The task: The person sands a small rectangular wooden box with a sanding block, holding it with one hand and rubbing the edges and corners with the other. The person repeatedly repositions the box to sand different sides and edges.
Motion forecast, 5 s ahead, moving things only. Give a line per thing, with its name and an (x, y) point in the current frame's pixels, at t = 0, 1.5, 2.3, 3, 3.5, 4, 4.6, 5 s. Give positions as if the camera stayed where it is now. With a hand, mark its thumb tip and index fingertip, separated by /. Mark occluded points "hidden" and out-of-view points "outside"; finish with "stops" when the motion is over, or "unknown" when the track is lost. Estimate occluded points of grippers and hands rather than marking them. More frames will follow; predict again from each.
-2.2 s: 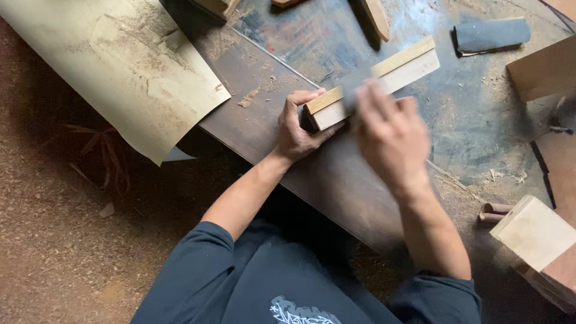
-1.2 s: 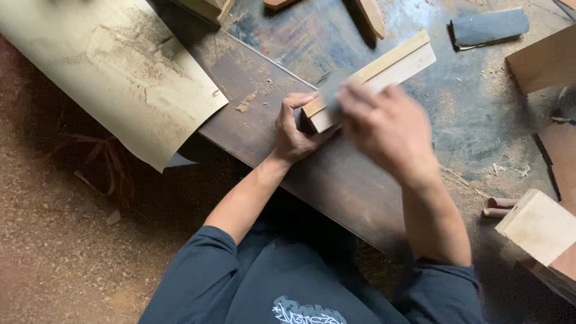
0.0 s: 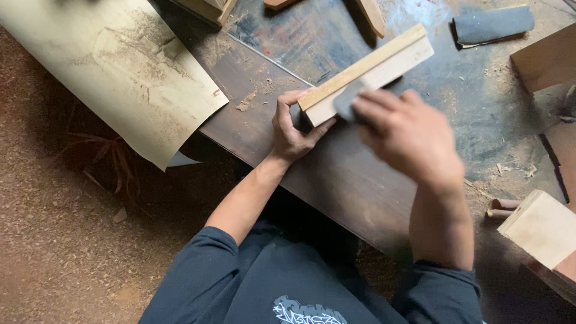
small rectangular wooden box: (366, 76) (361, 76) (338, 81) (342, 81) (348, 81) (347, 77) (347, 71) (347, 72)
dark gray sanding block: (353, 103) (399, 77) (404, 75) (370, 88) (368, 84) (340, 96) (332, 96) (335, 98)
left hand: (333, 120)/(304, 96) (323, 118)/(297, 88) (303, 112)/(277, 85) (307, 115)/(280, 86) (322, 121)/(287, 97) (320, 117)/(287, 99) (312, 110)/(285, 97) (318, 119)/(286, 98)
right hand: (363, 133)/(355, 101) (396, 103)/(401, 75) (399, 99)/(407, 72) (375, 116)/(374, 91) (368, 115)/(370, 85) (349, 129)/(341, 104) (341, 132)/(335, 103) (336, 130)/(337, 99)

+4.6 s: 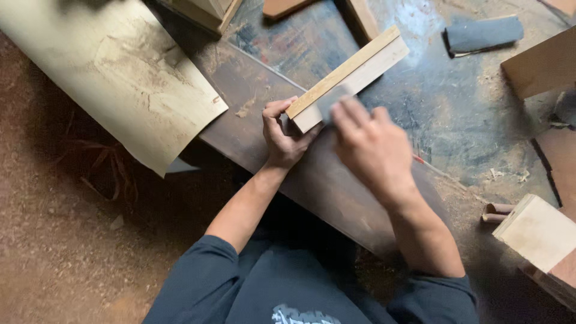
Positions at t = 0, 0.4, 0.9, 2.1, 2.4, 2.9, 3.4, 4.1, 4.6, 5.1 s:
dark gray sanding block: (334, 103) (336, 104) (319, 116) (328, 107) (334, 101) (378, 73) (382, 68) (381, 69) (263, 176) (284, 208)
left hand: (313, 117)/(287, 104) (319, 125)/(288, 104) (317, 122)/(286, 105) (322, 118)/(288, 90) (320, 109)/(313, 58) (327, 106)/(316, 70) (328, 104)/(315, 67) (330, 101)/(314, 66) stops
right hand: (342, 137)/(337, 109) (338, 136)/(338, 106) (327, 149)/(321, 118) (343, 143)/(334, 111) (340, 138)/(334, 113) (379, 104)/(379, 79) (376, 93)/(383, 66) (378, 94)/(384, 64) (292, 195)/(270, 173) (317, 226)/(285, 202)

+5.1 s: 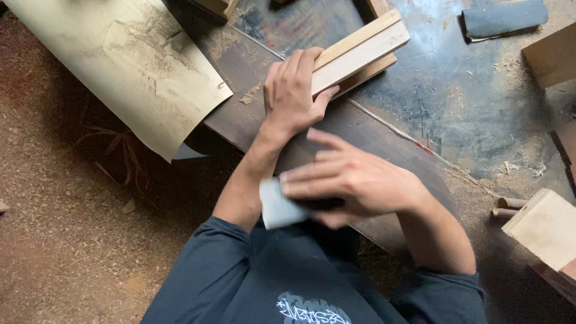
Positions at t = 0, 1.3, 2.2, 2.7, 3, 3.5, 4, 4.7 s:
dark gray sanding block: (284, 202) (279, 187) (340, 196) (334, 165) (331, 146) (341, 123) (320, 146) (394, 59)
left hand: (333, 90)/(320, 51) (334, 93)/(319, 54) (357, 93)/(335, 43) (356, 86)/(340, 50) (346, 82)/(330, 49) (338, 80)/(316, 40) (339, 84)/(319, 45) (326, 95)/(311, 55)
right hand: (318, 222)/(285, 196) (314, 210)/(285, 189) (374, 218)/(334, 172) (354, 160)/(318, 122) (347, 170)/(306, 134) (351, 152)/(325, 94) (343, 157)/(309, 117) (387, 92)/(393, 61)

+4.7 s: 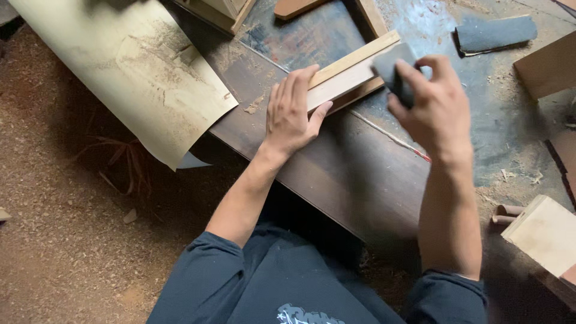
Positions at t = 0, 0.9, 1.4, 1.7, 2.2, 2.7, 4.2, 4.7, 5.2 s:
small rectangular wooden box: (344, 79) (347, 74) (346, 75) (348, 75) (347, 78) (347, 80) (483, 68) (478, 77) (468, 80)
dark gray sanding block: (394, 69) (337, 96) (369, 81) (346, 94) (400, 64) (392, 65) (478, 84) (435, 100) (440, 100)
left hand: (329, 104)/(314, 66) (329, 107)/(310, 67) (329, 108)/(310, 67) (331, 105)/(313, 66) (332, 110)/(313, 69) (334, 109)/(315, 68) (443, 94)/(459, 34) (430, 104)/(433, 62) (423, 109)/(420, 66)
right hand: (388, 101)/(394, 71) (360, 125)/(353, 98) (371, 105)/(375, 75) (361, 122)/(361, 92) (394, 91)/(398, 63) (396, 95)/(395, 69) (467, 115)/(487, 79) (439, 132)/(446, 98) (435, 133)/(451, 96)

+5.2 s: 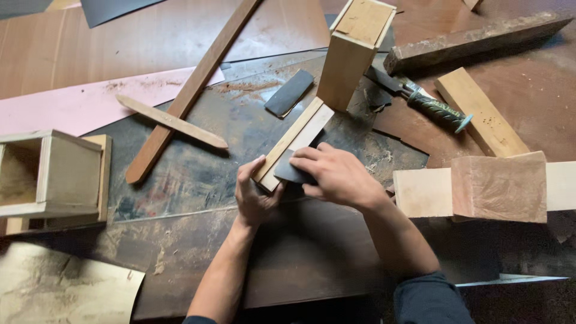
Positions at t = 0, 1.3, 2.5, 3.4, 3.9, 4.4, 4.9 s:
dark gray sanding block: (290, 167) (272, 170) (302, 153) (291, 154) (304, 140) (297, 143) (302, 139)
right hand: (305, 189)/(293, 160) (290, 190)/(279, 162) (311, 177)/(310, 149) (305, 178)/(299, 149) (313, 162)/(307, 134) (306, 172)/(298, 145) (307, 167)/(302, 142)

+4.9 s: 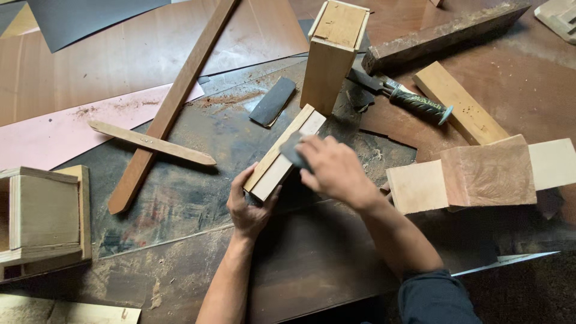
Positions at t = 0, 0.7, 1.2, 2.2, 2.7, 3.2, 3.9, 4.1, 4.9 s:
dark gray sanding block: (295, 149) (253, 194) (283, 150) (254, 180) (270, 166) (290, 150) (277, 160) (270, 164) (279, 162)
left hand: (280, 186)/(250, 168) (274, 182)/(241, 164) (279, 184)/(238, 165) (282, 187)/(240, 163) (280, 186)/(240, 165) (279, 185)/(239, 164) (278, 187)/(246, 168) (278, 186)/(245, 168) (273, 187)/(240, 169)
right hand: (302, 178)/(296, 152) (281, 214)/(264, 193) (291, 172)/(286, 146) (276, 198)/(260, 177) (298, 199)/(274, 164) (309, 183)/(292, 142) (299, 191)/(273, 157) (298, 195)/(269, 165) (307, 195)/(275, 163)

